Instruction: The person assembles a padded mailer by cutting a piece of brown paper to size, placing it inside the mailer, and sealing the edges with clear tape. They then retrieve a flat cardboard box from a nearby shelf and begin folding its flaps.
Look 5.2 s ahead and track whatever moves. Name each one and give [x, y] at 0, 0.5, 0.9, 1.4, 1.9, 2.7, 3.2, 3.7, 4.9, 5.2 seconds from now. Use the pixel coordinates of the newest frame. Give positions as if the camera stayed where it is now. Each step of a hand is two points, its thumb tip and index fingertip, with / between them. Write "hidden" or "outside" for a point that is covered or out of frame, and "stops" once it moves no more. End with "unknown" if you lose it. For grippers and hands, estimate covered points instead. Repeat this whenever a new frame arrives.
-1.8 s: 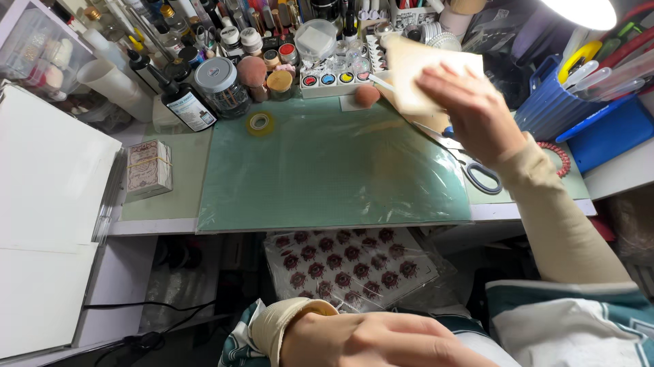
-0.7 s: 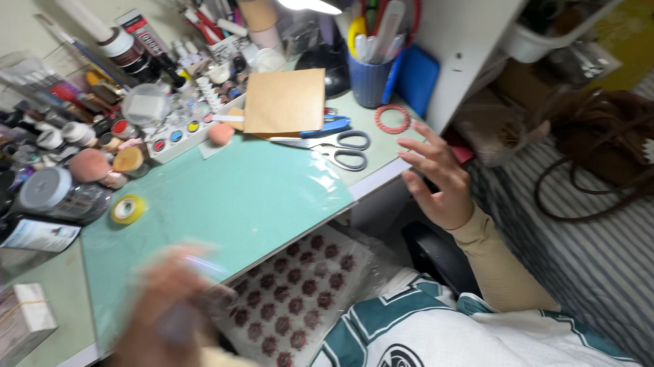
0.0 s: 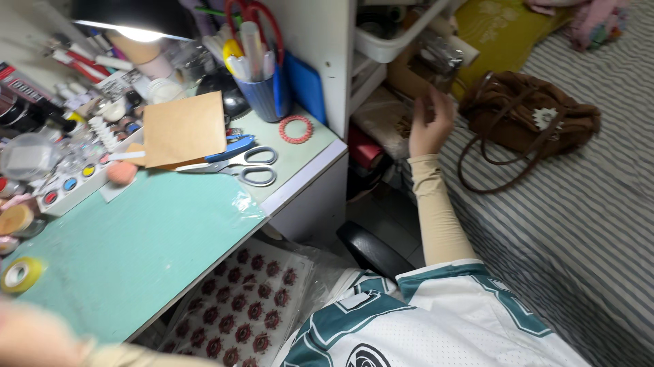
flat die-cut cardboard box: [411, 73] [411, 73] [408, 82] [405, 81] [412, 87] [428, 98] [509, 135] [594, 157] [142, 273] [165, 268]
right hand: [420, 102]/[429, 89] [413, 102]/[424, 87] [410, 99]/[417, 91] [415, 96]/[425, 101] [413, 106]/[425, 112] [451, 135]/[462, 139] [593, 206]/[611, 208] outside [397, 221]/[397, 224] [478, 212]/[470, 218]

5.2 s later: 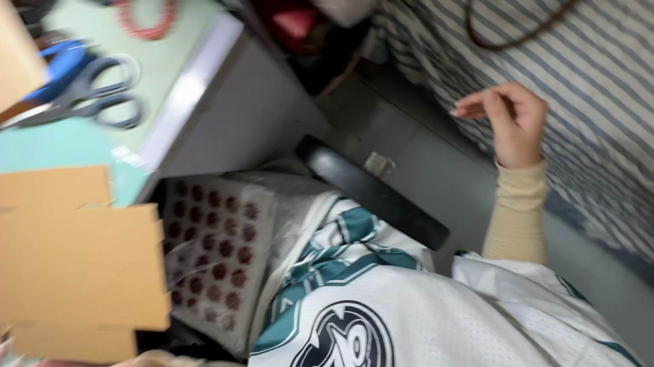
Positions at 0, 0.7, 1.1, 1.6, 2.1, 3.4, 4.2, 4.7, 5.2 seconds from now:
flat die-cut cardboard box: [66, 260] hidden hidden hidden [102, 249] [102, 249] [73, 259] [58, 196] [52, 178]
small clear plastic bag: [379, 164] [379, 164] [373, 167] [374, 165] [410, 95] outside outside stops
left hand: [87, 313]/outside [405, 197]/[380, 201] [408, 197]/[383, 200] [414, 185]/[388, 192] [415, 152]/[427, 115] outside [107, 315]/[127, 303] [63, 268]/[61, 256] [64, 233]/[33, 236]
right hand: [487, 90]/[476, 100] [375, 177]/[372, 168] [368, 187]/[372, 175] [368, 170]/[381, 158] [430, 122]/[433, 91] [157, 166]/[119, 163] [141, 122]/[108, 92] [113, 128]/[88, 108] [117, 136]/[49, 110]

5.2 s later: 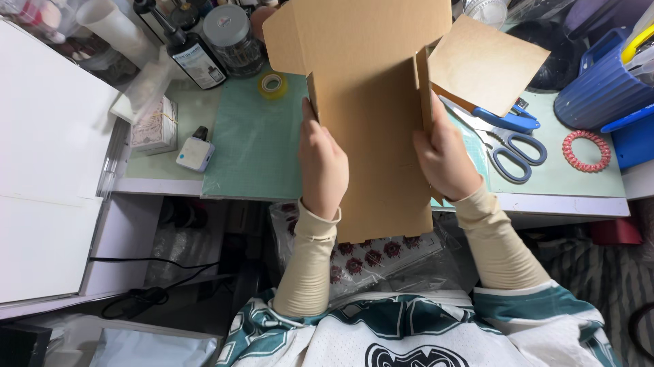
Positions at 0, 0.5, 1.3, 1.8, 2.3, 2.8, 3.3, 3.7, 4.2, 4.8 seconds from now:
flat die-cut cardboard box: [370, 112] [359, 103] [343, 106] [358, 104] [361, 108] [361, 145] [375, 131] [371, 130] [367, 128] [379, 119]
left hand: [321, 133]/[308, 115] [309, 133]/[311, 122] [267, 146]/[255, 116] [293, 116]/[287, 97] [291, 121]/[297, 112] [283, 131]/[273, 103] [304, 188]/[321, 184] [306, 194]/[320, 185] [325, 195]/[310, 175] [373, 215]/[381, 222]
right hand: [418, 134]/[418, 91] [362, 144]/[360, 115] [465, 77]/[442, 66] [425, 90]/[427, 64] [437, 87]/[439, 59] [457, 199]/[447, 179] [466, 183]/[452, 165] [465, 188]/[440, 169] [448, 168]/[454, 129] [416, 227]/[404, 191]

